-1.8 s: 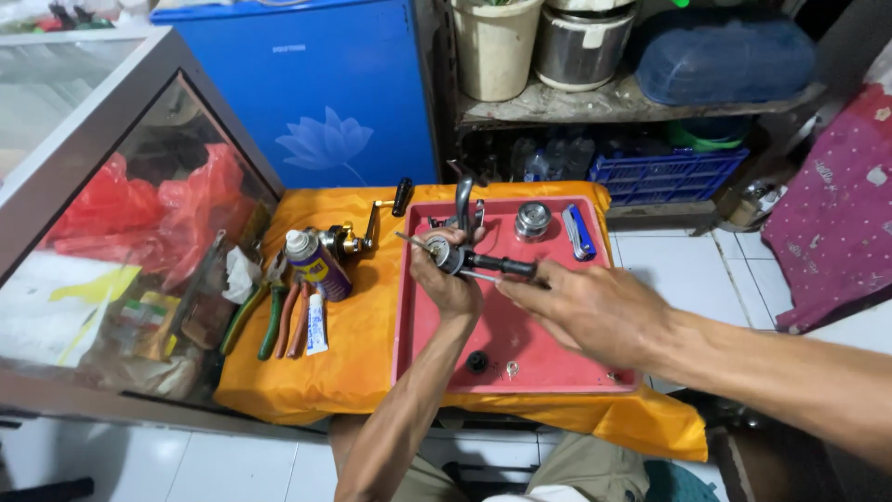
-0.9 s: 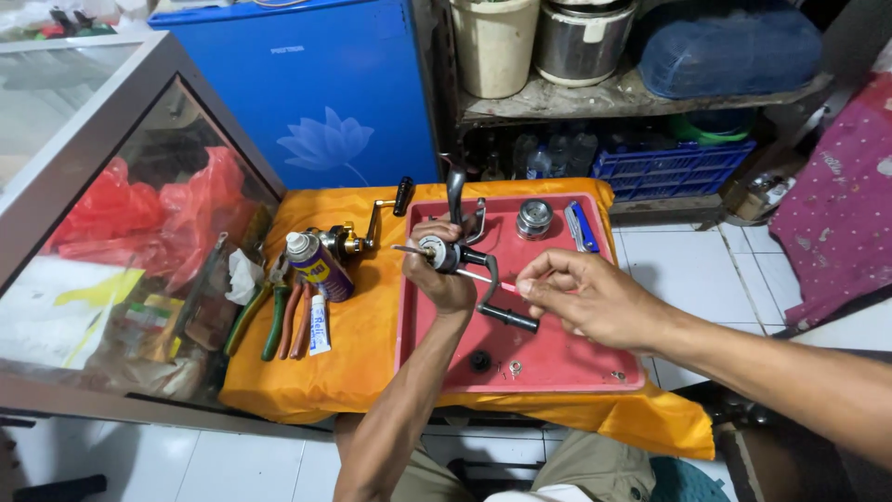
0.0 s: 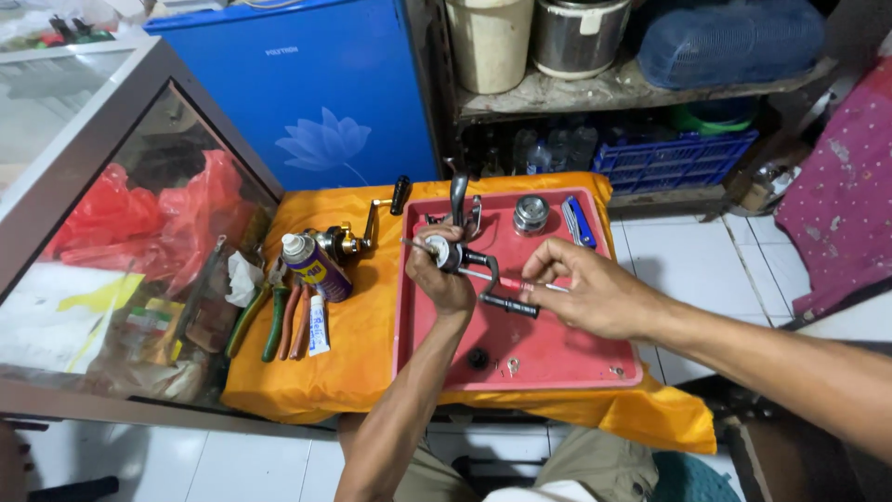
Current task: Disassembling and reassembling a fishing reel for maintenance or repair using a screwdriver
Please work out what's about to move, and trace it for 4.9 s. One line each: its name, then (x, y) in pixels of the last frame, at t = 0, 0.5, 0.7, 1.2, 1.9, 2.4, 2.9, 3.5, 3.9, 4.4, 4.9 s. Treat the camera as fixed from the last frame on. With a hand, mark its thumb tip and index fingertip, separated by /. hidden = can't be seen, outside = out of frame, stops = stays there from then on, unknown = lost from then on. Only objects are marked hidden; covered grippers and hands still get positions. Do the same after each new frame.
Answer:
dark grey fishing reel body with crank handle: (447, 252) (447, 260) (454, 264) (455, 266) (415, 253) (419, 262) (421, 268) (429, 269) (444, 271) stops
red-handled screwdriver: (513, 284) (524, 293) (522, 294) (517, 293) (514, 262) (491, 260) (495, 264) (500, 269) (511, 270) stops
left hand: (413, 241)/(454, 240) (414, 253)/(455, 253) (426, 256)/(465, 255) (424, 255)/(464, 251) (363, 243)/(404, 239) (374, 248)/(408, 244) (376, 257)/(413, 255) (389, 257)/(422, 255) (410, 255)/(441, 254) (423, 256)/(457, 259) (420, 258)/(453, 261)
right hand: (528, 292)/(526, 272) (520, 305)/(516, 288) (530, 300)/(528, 294) (541, 313)/(510, 293) (540, 280)/(514, 264) (512, 280)/(497, 266) (522, 296)/(508, 277) (521, 289)/(514, 281) (528, 284)/(523, 280) (544, 289)/(528, 281) (550, 279)/(516, 274)

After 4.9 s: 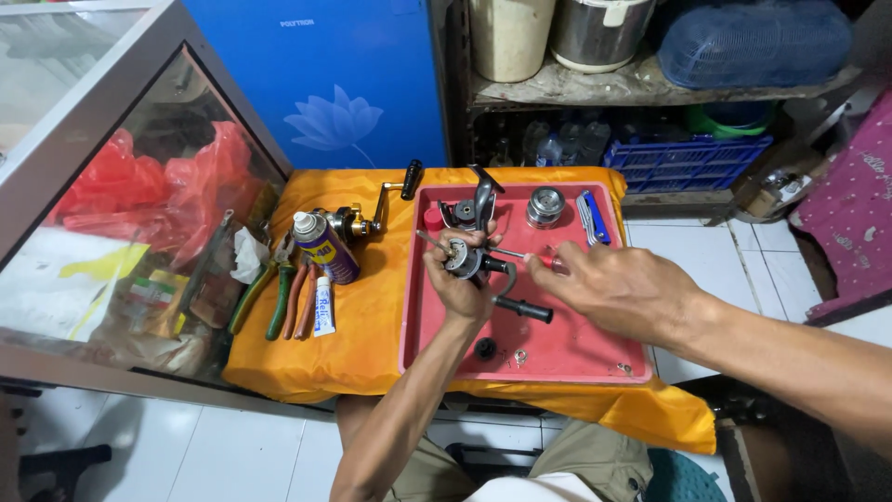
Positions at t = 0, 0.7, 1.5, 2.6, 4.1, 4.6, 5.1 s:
dark grey fishing reel body with crank handle: (467, 259) (440, 252) (431, 269) (449, 272) (446, 269) (471, 271) (477, 277)
red-handled screwdriver: (544, 259) (572, 241) (551, 280) (575, 313) stops
left hand: (440, 244)/(473, 249) (409, 234)/(440, 233) (389, 232)/(438, 248) (379, 257)/(452, 250) (376, 242)/(451, 246) (396, 241)/(474, 245) (402, 238)/(489, 256)
right hand: (575, 273)/(540, 266) (594, 271)/(577, 242) (567, 299)/(555, 279) (494, 326)/(500, 324) (479, 315)/(467, 296) (493, 287)/(474, 260) (485, 302)/(500, 259)

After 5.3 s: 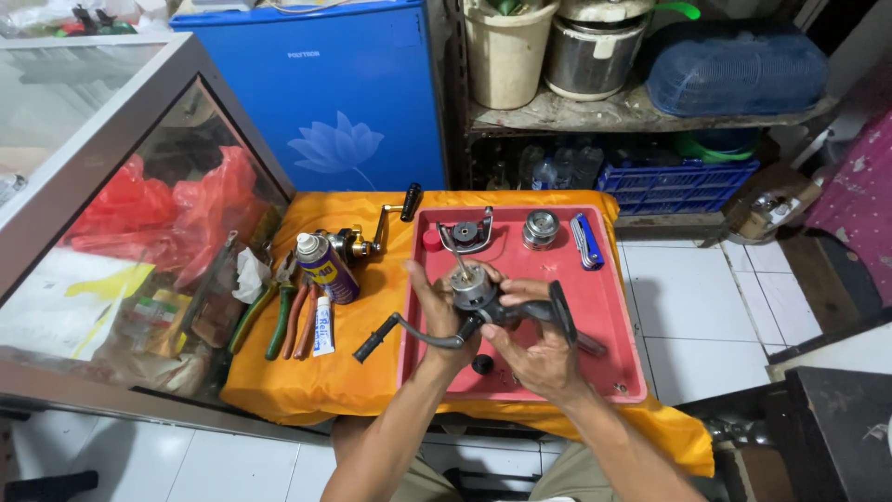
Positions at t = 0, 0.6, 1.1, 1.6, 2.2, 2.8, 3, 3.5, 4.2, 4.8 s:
dark grey fishing reel body with crank handle: (478, 297) (488, 310) (515, 297) (534, 295) (551, 290) (486, 324) (478, 326) (475, 309) (536, 330) (542, 342)
left hand: (408, 264)/(493, 273) (439, 288)/(437, 319) (267, 310)/(270, 284) (275, 296)/(260, 273) (485, 334)/(483, 323) (512, 354)/(494, 277) (518, 337)/(462, 267) (485, 317)/(483, 283) (511, 291)/(550, 312) (523, 318)/(547, 316)
right hand: (482, 326)/(501, 299) (512, 316)/(517, 304) (541, 303)/(545, 290) (563, 298)/(560, 287) (579, 287)/(580, 276) (513, 321)/(511, 308) (510, 323)/(509, 307) (536, 388)/(528, 366) (498, 365)/(524, 292) (502, 333)/(521, 318)

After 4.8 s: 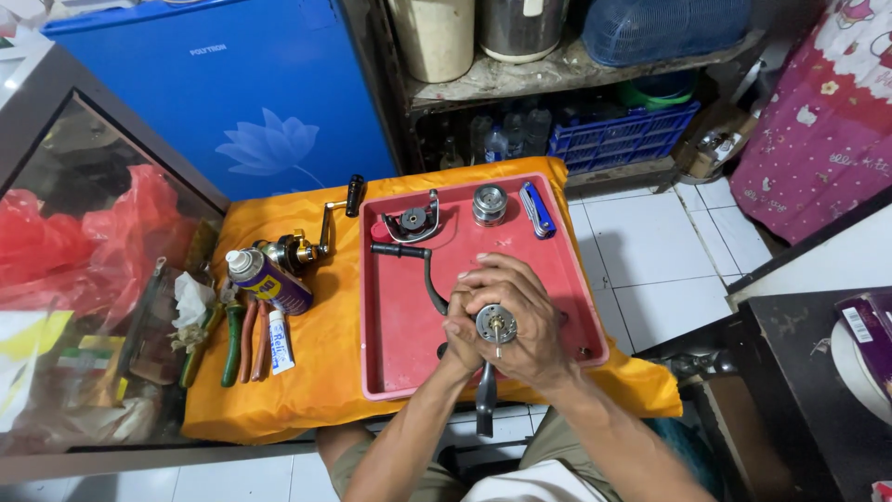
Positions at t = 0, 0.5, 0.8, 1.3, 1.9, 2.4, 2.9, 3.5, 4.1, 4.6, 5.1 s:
dark grey fishing reel body with crank handle: (495, 325) (478, 311) (473, 308) (458, 291) (518, 292) (510, 291) (514, 276) (517, 281) (504, 298) (507, 302) (525, 288)
left hand: (475, 302)/(502, 295) (455, 290)/(494, 289) (448, 293)/(485, 281) (418, 266)/(462, 268) (431, 326)/(347, 285) (407, 328)/(414, 322) (437, 353)/(425, 362) (446, 339)/(427, 366) (440, 308)/(428, 334) (415, 272)/(404, 296) (426, 332)/(425, 320)
right hand: (449, 326)/(466, 307) (490, 331)/(493, 302) (496, 319)/(497, 309) (495, 374)/(494, 340) (569, 435)/(563, 420) (531, 432)/(537, 417) (531, 416)/(536, 402) (536, 426)/(533, 397) (531, 409)/(535, 403) (533, 412)/(540, 407) (547, 396)/(545, 400)

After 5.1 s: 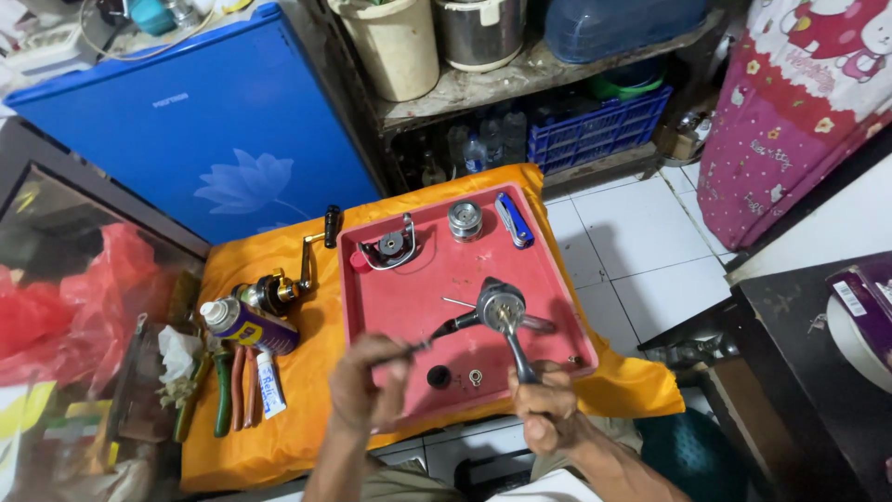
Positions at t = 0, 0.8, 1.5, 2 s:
dark grey fishing reel body with crank handle: (499, 307) (480, 319) (490, 295) (495, 284)
left hand: (404, 363)/(402, 352) (390, 286)/(384, 307) (423, 344)/(427, 353) (408, 327)/(402, 356)
right hand: (530, 418)/(533, 418) (517, 444)/(520, 431) (525, 411)/(529, 420) (563, 384)/(558, 398)

